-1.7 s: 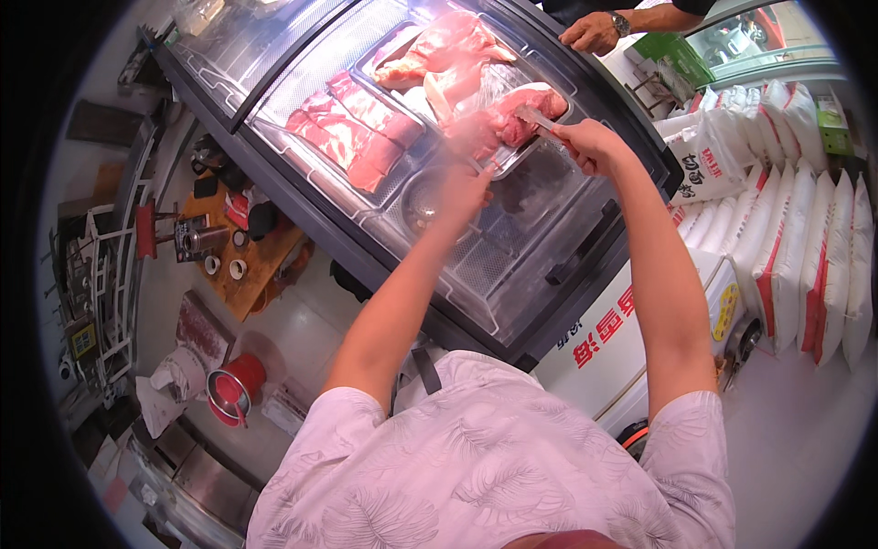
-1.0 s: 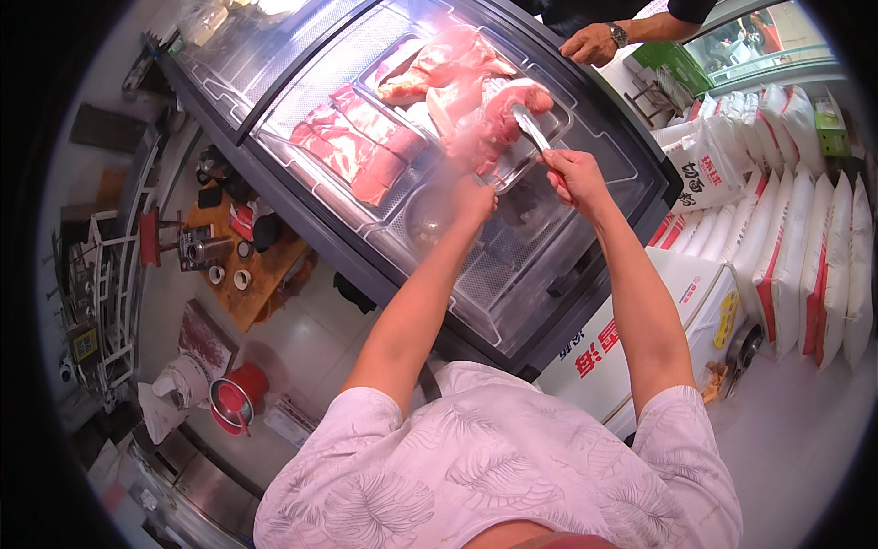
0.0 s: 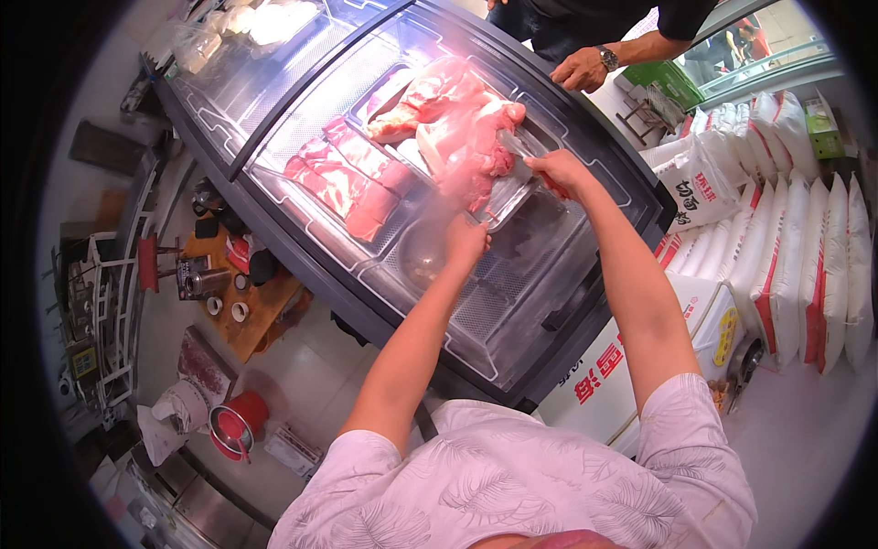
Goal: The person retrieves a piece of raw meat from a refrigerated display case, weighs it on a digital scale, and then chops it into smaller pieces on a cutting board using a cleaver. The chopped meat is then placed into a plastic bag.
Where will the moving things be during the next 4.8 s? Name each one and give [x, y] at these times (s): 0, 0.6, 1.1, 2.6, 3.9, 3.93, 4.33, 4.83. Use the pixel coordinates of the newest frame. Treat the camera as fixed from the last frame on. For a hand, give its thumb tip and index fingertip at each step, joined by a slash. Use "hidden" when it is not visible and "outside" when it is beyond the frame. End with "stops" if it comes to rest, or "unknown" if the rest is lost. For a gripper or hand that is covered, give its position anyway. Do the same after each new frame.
metal tongs with red handles: [527, 156] [520, 180] [510, 147] hidden [504, 121] [506, 108] [471, 206] [501, 233]
long piece of raw pork: [490, 145] [479, 164] [470, 156] [482, 171] [466, 162] [468, 166] [455, 163] [455, 163]
left hand: [486, 223]/[478, 229] [486, 224]/[479, 231] [486, 225]/[479, 232] [494, 220]/[489, 227] [461, 228]/[455, 231] [462, 227]/[456, 231] [459, 231]/[452, 237] [425, 269]/[419, 274]
right hand: [526, 162]/[543, 180] [534, 184]/[523, 205] [510, 139]/[504, 159] [441, 168]/[455, 145] [498, 142]/[515, 156] [497, 122]/[516, 142] [467, 222]/[496, 232] [507, 248]/[521, 268]

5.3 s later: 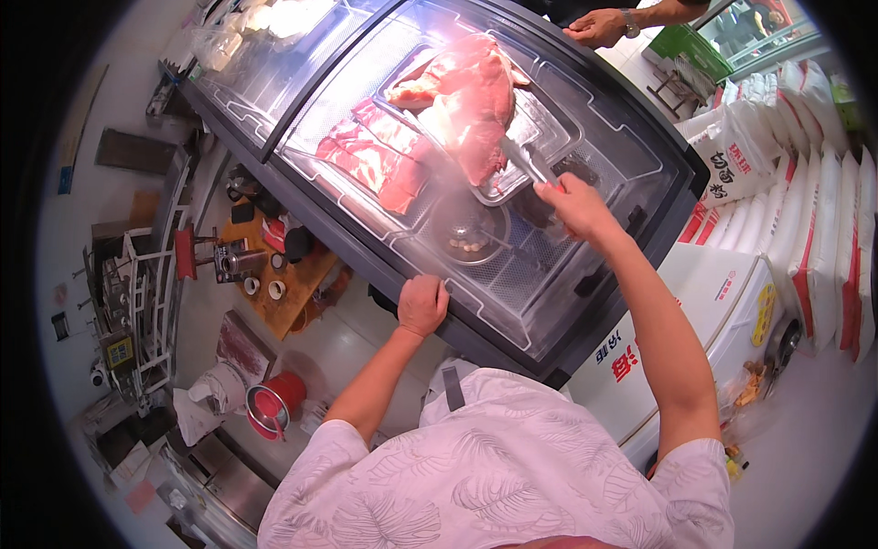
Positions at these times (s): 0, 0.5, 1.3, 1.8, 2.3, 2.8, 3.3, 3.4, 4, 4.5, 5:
metal tongs with red handles: [535, 170] [542, 120] [505, 82] [548, 130] [582, 179] [562, 140] [745, 295] [782, 347] [777, 345] hidden hidden
left hand: [443, 285]/[438, 288] [443, 286]/[438, 290] [436, 293]/[431, 297] [436, 289]/[432, 291] [441, 285]/[436, 287] [440, 283]/[433, 286] [428, 282]/[422, 277] [415, 295]/[411, 286] [445, 340]/[443, 332] [558, 287]/[545, 292] [515, 413]/[522, 414]
right hand: [537, 188]/[555, 202] [542, 134]/[560, 152] [516, 95]/[525, 90] [551, 149]/[562, 153] [585, 202]/[592, 208] [570, 163]/[584, 159] [732, 308]/[725, 308] [770, 352]/[763, 355] [775, 351]/[774, 358] [724, 319]/[722, 321] [536, 479]/[529, 475]

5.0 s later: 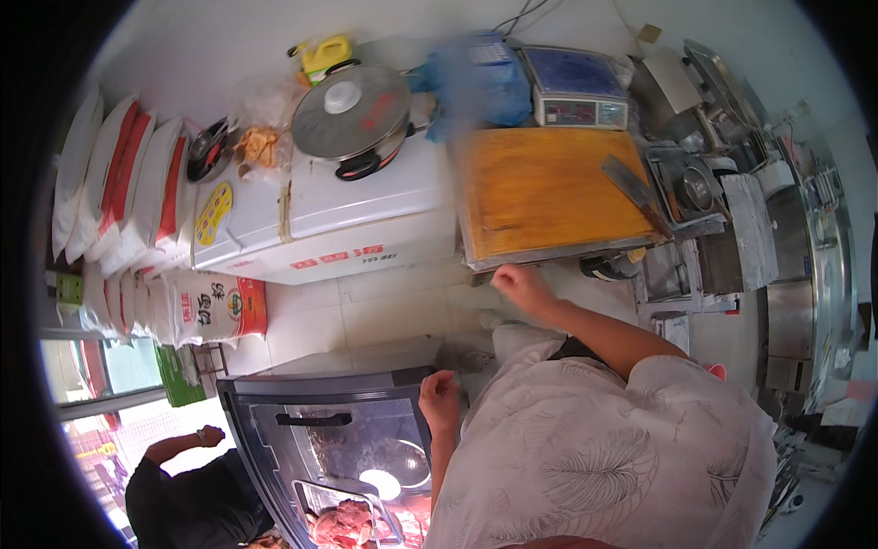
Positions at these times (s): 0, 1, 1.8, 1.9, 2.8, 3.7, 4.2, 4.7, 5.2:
left hand: [453, 381]/[449, 375] [582, 240]/[576, 244] [489, 218]/[506, 234] [472, 254]/[493, 262] [537, 349]/[528, 349] [538, 348]/[534, 348] [519, 399]/[505, 401] [404, 459]/[386, 452] [356, 472]/[354, 453]
right hand: [496, 279]/[502, 283] [650, 134]/[650, 132] [597, 214]/[588, 192] [581, 240]/[574, 226] [560, 318]/[549, 299] [514, 318]/[509, 318] [466, 385]/[466, 378] [426, 453]/[422, 455] [393, 471]/[391, 469]

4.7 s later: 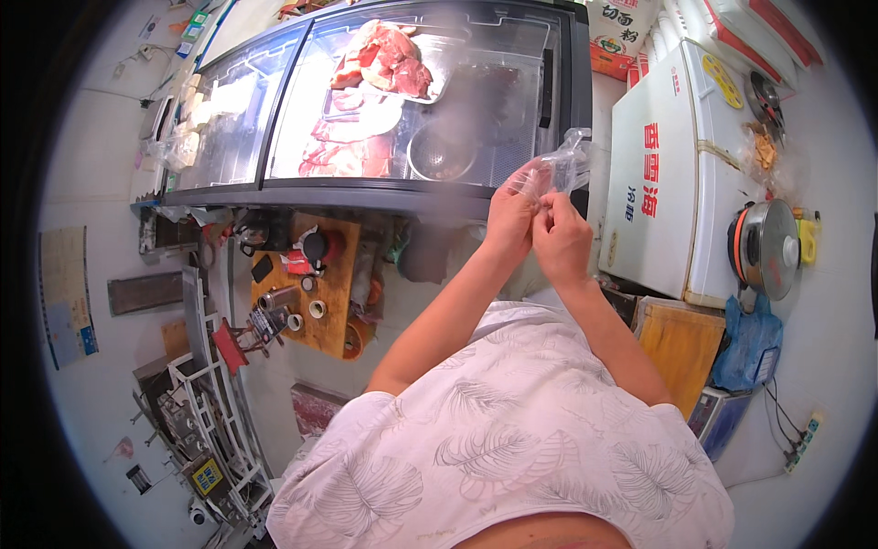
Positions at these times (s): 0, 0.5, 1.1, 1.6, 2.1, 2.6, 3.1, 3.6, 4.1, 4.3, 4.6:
long piece of raw pork: [398, 63] [398, 63] [398, 63] [406, 63] [397, 51] outside [653, 210] [687, 411] [670, 400] [686, 433] [724, 476]
small steel bowl: [596, 509] [596, 509] [596, 509] [596, 509] [596, 509] [596, 509] [596, 509] [596, 509] [583, 504] [586, 500] [713, 442]
left hand: [544, 182]/[544, 162] [509, 114]/[515, 118] [412, 49]/[409, 51] [405, 38]/[390, 43] [383, 33]/[378, 25] outside [693, 155]/[685, 121] [714, 398]/[716, 386] [700, 383]/[703, 375] [707, 422]/[712, 414] [736, 470]/[745, 463]
right hand: [543, 209]/[545, 205] [520, 160]/[526, 160] [559, 163]/[565, 159] [580, 207]/[596, 201] [580, 214]/[595, 208] [586, 238]/[597, 234] [610, 342]/[614, 342] [588, 465]/[590, 465] [561, 497]/[554, 495] [563, 495]/[556, 494] [696, 452]/[688, 453]

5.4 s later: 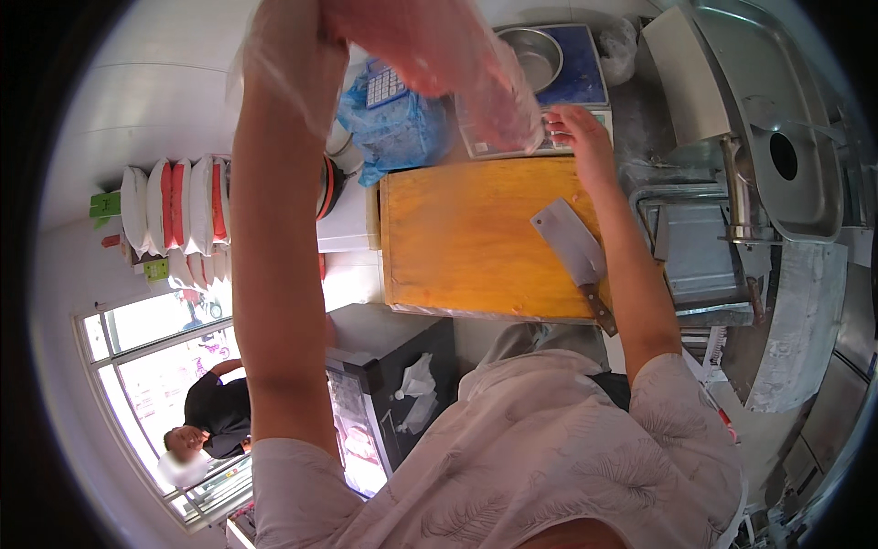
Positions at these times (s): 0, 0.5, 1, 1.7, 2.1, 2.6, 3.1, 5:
long piece of raw pork: [453, 55] [528, 39] [504, 66] [558, 46] [530, 49] [519, 70] [512, 64] [512, 64]
left hand: outside outside outside outside outside [501, 47]/[490, 39] [435, 62]/[433, 61] [481, 419]/[479, 417]
right hand: [566, 114]/[555, 110] [611, 116]/[607, 112] [591, 167]/[593, 143] [612, 84]/[572, 68] [574, 68]/[579, 75] [528, 58]/[561, 62] [590, 73]/[612, 81] [523, 184]/[536, 158]

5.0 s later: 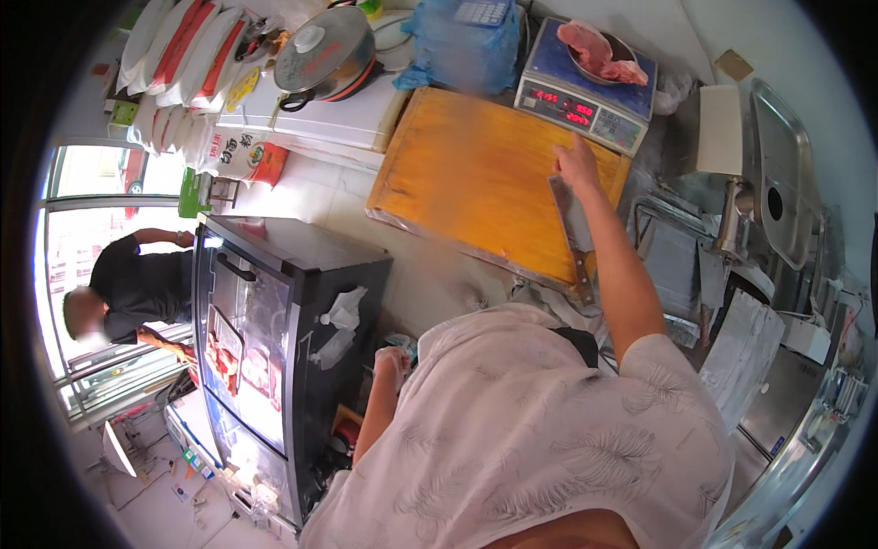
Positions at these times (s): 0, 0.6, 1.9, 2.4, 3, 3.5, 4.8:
long piece of raw pork: [598, 55] [598, 55] [605, 64] [600, 62] [611, 56] [614, 42] [479, 188]
left hand: [406, 365]/[405, 362] [402, 337]/[403, 340] [593, 55]/[577, 27] [575, 48]/[587, 44] [582, 28]/[597, 25] [598, 16]/[603, 15] [408, 184]/[397, 172]
right hand: [559, 147]/[573, 135] [558, 158]/[580, 137] [628, 83]/[644, 63] [623, 63]/[627, 61] [667, 72]/[665, 77] [644, 73]/[639, 70] [580, 270]/[598, 262]

